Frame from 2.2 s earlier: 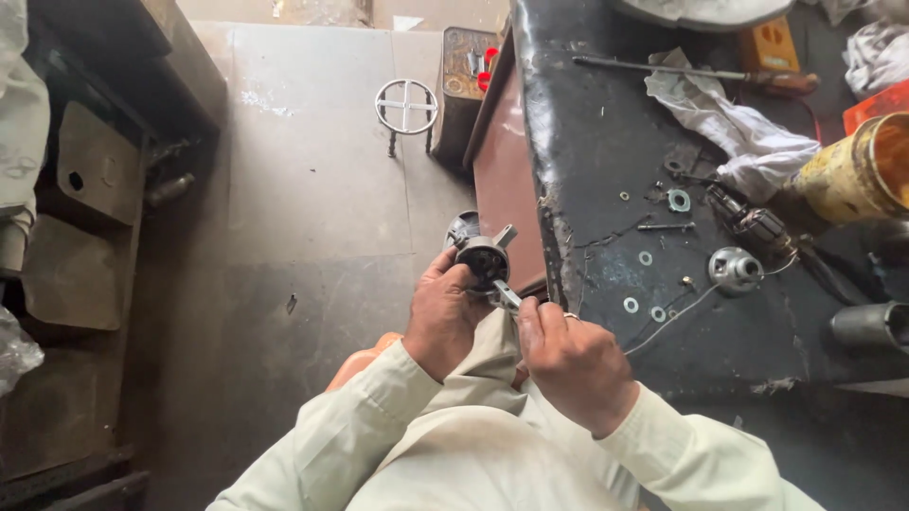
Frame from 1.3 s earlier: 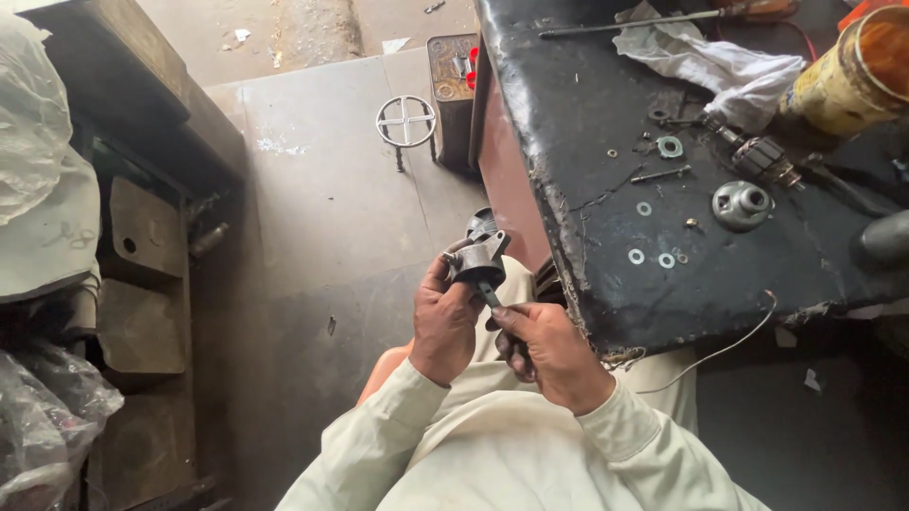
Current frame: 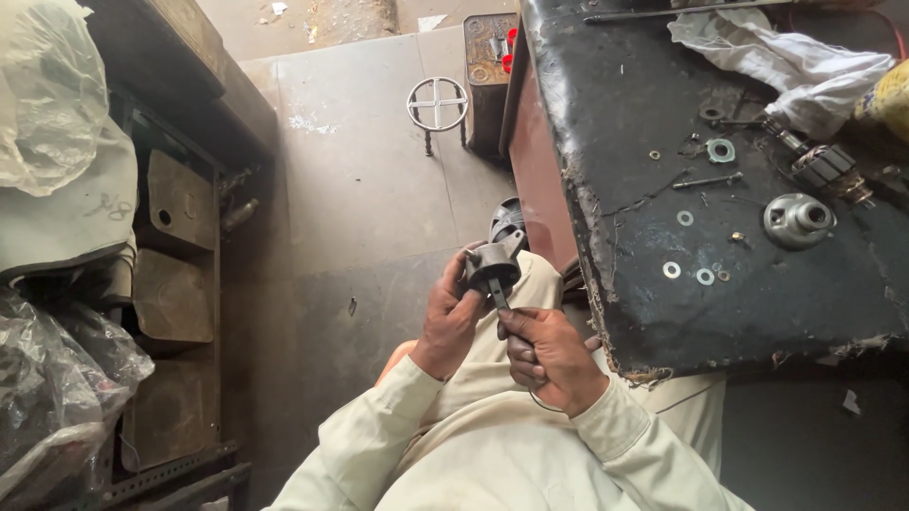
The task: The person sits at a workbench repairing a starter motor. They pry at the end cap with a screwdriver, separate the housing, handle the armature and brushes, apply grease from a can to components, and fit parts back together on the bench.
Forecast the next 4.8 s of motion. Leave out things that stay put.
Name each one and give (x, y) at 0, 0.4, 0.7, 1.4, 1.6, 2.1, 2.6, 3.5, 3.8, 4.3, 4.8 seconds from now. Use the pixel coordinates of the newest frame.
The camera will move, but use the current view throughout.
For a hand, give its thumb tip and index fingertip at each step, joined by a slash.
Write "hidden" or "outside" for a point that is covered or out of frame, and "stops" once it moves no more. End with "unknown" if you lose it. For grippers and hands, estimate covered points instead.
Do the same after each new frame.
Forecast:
motor end cap: (493, 265) (495, 270) (494, 275) (478, 288) (482, 294) (484, 293) (490, 304) (506, 329) (503, 315) (500, 310) (496, 306)
metal clip with wire: (498, 295) (497, 298) (498, 305) (486, 317) (489, 320) (490, 323) (498, 340) (506, 373) (506, 353) (495, 346) (490, 333)
left hand: (481, 287)/(483, 247) (482, 290)/(483, 246) (480, 299)/(487, 261) (481, 290)/(473, 267) (481, 296)/(477, 273) (481, 293)/(477, 274) (460, 296)/(486, 284) (475, 326)/(500, 314) (470, 310)/(498, 300) (463, 300)/(497, 296) (461, 296)/(496, 292)
right hand: (508, 314)/(509, 334) (506, 315)/(508, 336) (508, 318)/(505, 343) (494, 323)/(490, 348) (495, 325)/(494, 351) (500, 318)/(496, 350) (522, 337)/(522, 305) (514, 372)/(497, 334) (506, 358)/(501, 321) (513, 345)/(517, 305) (527, 335)/(529, 293)

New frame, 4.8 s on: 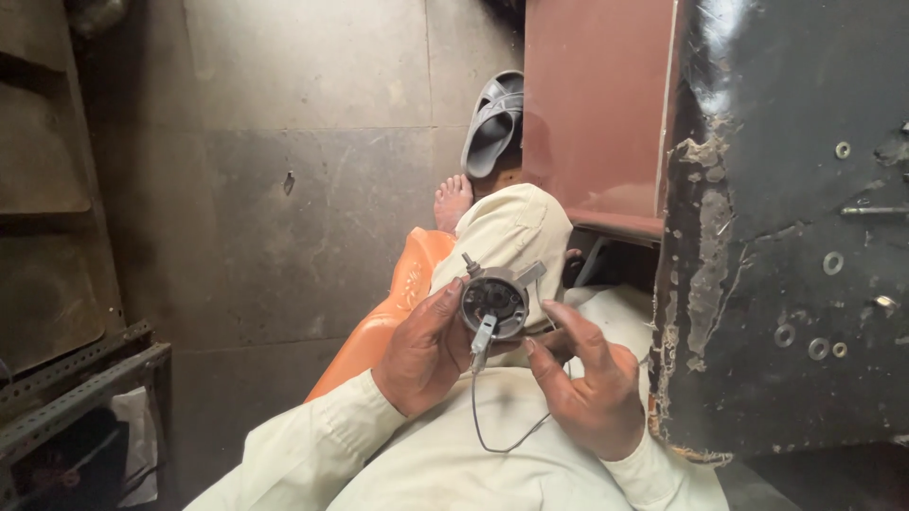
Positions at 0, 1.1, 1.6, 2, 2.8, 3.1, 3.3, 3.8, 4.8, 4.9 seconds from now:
motor end cap: (496, 301) (486, 309) (602, 309) (724, 282) (748, 270) (767, 270) (758, 271) (772, 250) stops
metal clip with wire: (483, 338) (486, 340) (590, 344) (689, 317) (705, 309) (723, 314) (715, 319) (726, 301) (732, 292) (732, 292)
motor armature: outside outside outside outside outside outside outside outside (559, 208) (565, 215)
left hand: (452, 281)/(498, 278) (444, 289)/(476, 275) (571, 288)/(603, 249) (730, 255)/(736, 216) (751, 254)/(725, 213) (762, 260)/(745, 208) (745, 262)/(737, 207) (742, 249)/(732, 188) (565, 247)/(556, 182) (568, 256)/(562, 191)
right hand: (531, 350)/(549, 304) (538, 401)/(550, 354) (857, 467)/(889, 442) outside outside outside outside outside outside outside

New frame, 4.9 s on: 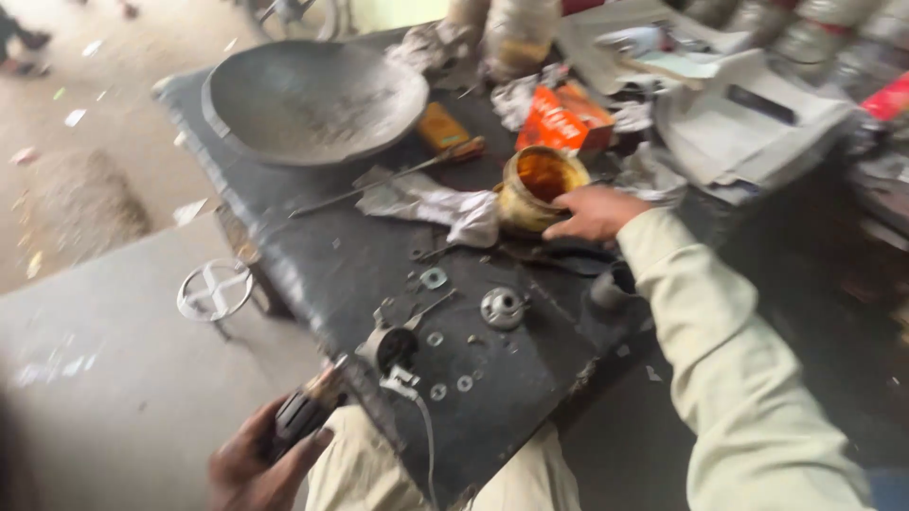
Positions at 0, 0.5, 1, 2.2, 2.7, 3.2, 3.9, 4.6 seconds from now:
motor armature: (301, 413) (298, 422) (380, 437) (439, 457) (377, 430) (372, 429) (376, 484) (382, 479)
left hand: (324, 434)/(303, 399) (327, 442)/(311, 402) (401, 468)/(383, 410) (451, 483)/(434, 428) (357, 426)/(392, 423) (372, 443)/(389, 423) (383, 500)/(389, 445) (386, 492)/(398, 451)
right hand: (555, 235)/(561, 201) (558, 227)/(557, 205) (460, 415)/(435, 389) (507, 413)/(497, 411) (495, 380)/(483, 382) (430, 449)/(422, 440) (427, 462)/(424, 461) (424, 487)/(422, 465)

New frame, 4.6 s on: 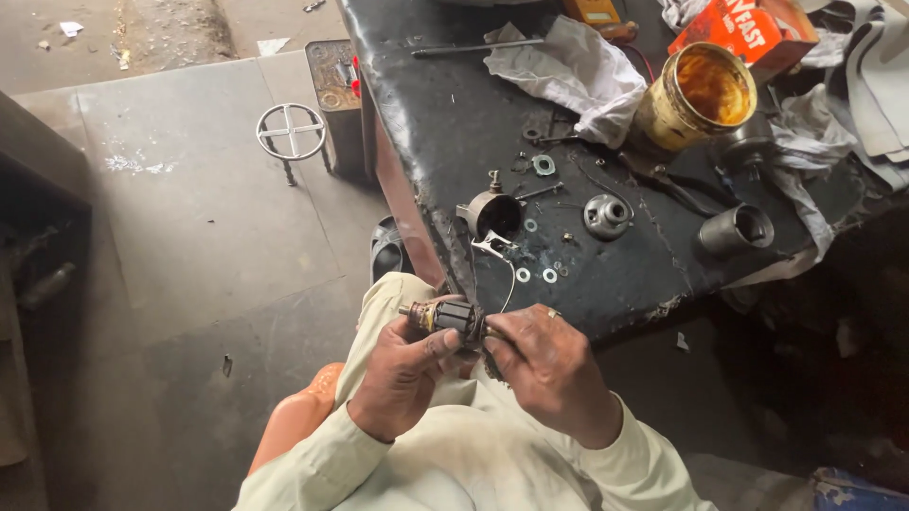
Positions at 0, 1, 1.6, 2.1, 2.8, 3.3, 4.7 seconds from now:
motor armature: (454, 319) (421, 278) (399, 269) (442, 309) (413, 329) (392, 335) (392, 334)
left hand: (449, 335)/(461, 307) (417, 294)/(419, 257) (394, 282)/(396, 247) (441, 331)/(439, 286) (400, 340)/(414, 318) (376, 340)/(391, 314) (374, 339)/(391, 313)
right hand: (493, 339)/(495, 319) (680, 155)/(719, 92) (704, 134)/(702, 129) (496, 342)/(501, 313) (540, 356)/(545, 337) (529, 290)/(535, 275) (528, 297)/(530, 284)

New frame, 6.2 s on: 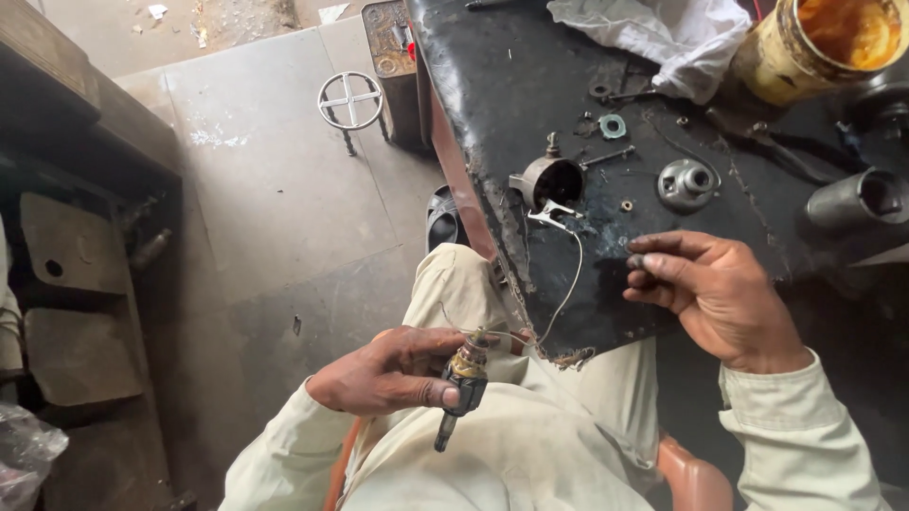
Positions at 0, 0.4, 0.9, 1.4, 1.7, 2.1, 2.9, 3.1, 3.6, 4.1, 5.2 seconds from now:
motor armature: (464, 386) (469, 394) (462, 413) (450, 419) (441, 425) (440, 417) (432, 411) (430, 414) (445, 407) (459, 399) (632, 207)
flat metal washer: (635, 261) (584, 309) (505, 384) (493, 400) (483, 403) (478, 393) hidden hidden hidden hidden hidden
left hand: (453, 397)/(480, 355) (461, 421)/(491, 362) (462, 442)/(494, 380) (452, 454)/(485, 391) (441, 450)/(475, 398) (441, 436)/(471, 390) (440, 418)/(466, 372) (439, 415)/(464, 381) (438, 391)/(463, 388) (446, 398)/(469, 326) (527, 247)/(524, 143)
right hand: (658, 253)/(641, 248) (610, 353)/(602, 338) (522, 385)/(507, 375) (510, 387)/(496, 377) (504, 377)/(490, 379) (500, 365)/(486, 368) (492, 367)/(475, 367) (491, 373)/(474, 365) (491, 368)/(475, 359) (503, 360)/(478, 339) (684, 232)/(665, 213)

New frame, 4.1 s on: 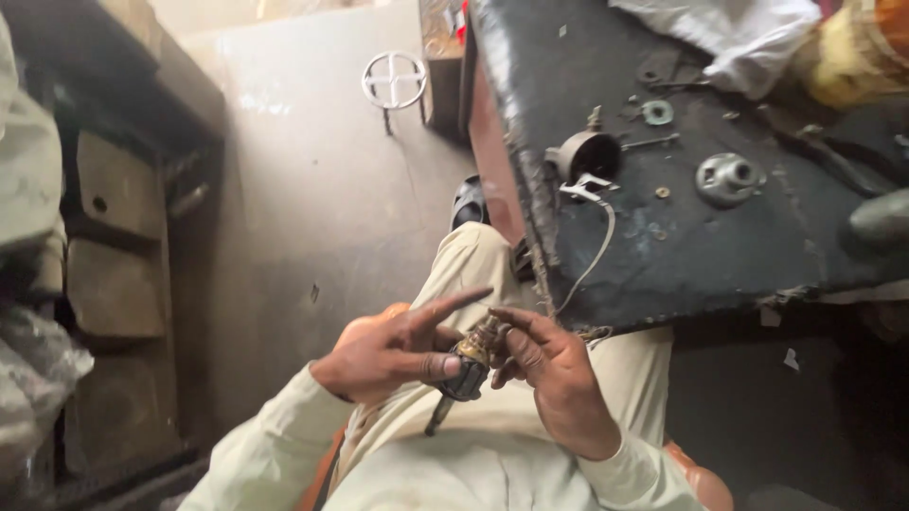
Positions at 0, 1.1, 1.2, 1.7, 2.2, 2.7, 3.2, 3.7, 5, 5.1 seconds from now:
motor end cap: (588, 158) (586, 156) (585, 163) (589, 159) (583, 161) (576, 140) (576, 147) (586, 146) stops
metal clip with wire: (587, 187) (587, 187) (587, 187) (587, 187) (587, 187) (587, 187) (587, 207) hidden (578, 206) hidden
motor armature: (467, 370) (660, 204) (649, 204) (629, 184) (612, 174) (607, 168) (607, 163) (611, 161) (601, 163) (602, 163)
left hand: (457, 362)/(486, 300) (552, 230)/(561, 127) (554, 227)/(567, 127) (558, 216)/(577, 131) (557, 217)/(573, 132) (572, 231)/(587, 156) (586, 232)/(600, 187) (564, 231)/(586, 209) (576, 233)/(577, 181) (573, 226)/(573, 187)
right hand: (515, 339)/(491, 319) (710, 233)/(693, 214) (696, 229)/(683, 210) (669, 207)/(667, 179) (649, 200)/(650, 162) (643, 201)/(637, 155) (637, 188)/(634, 160) (646, 181)/(641, 166) (621, 185)/(628, 160) (621, 187)/(627, 163)

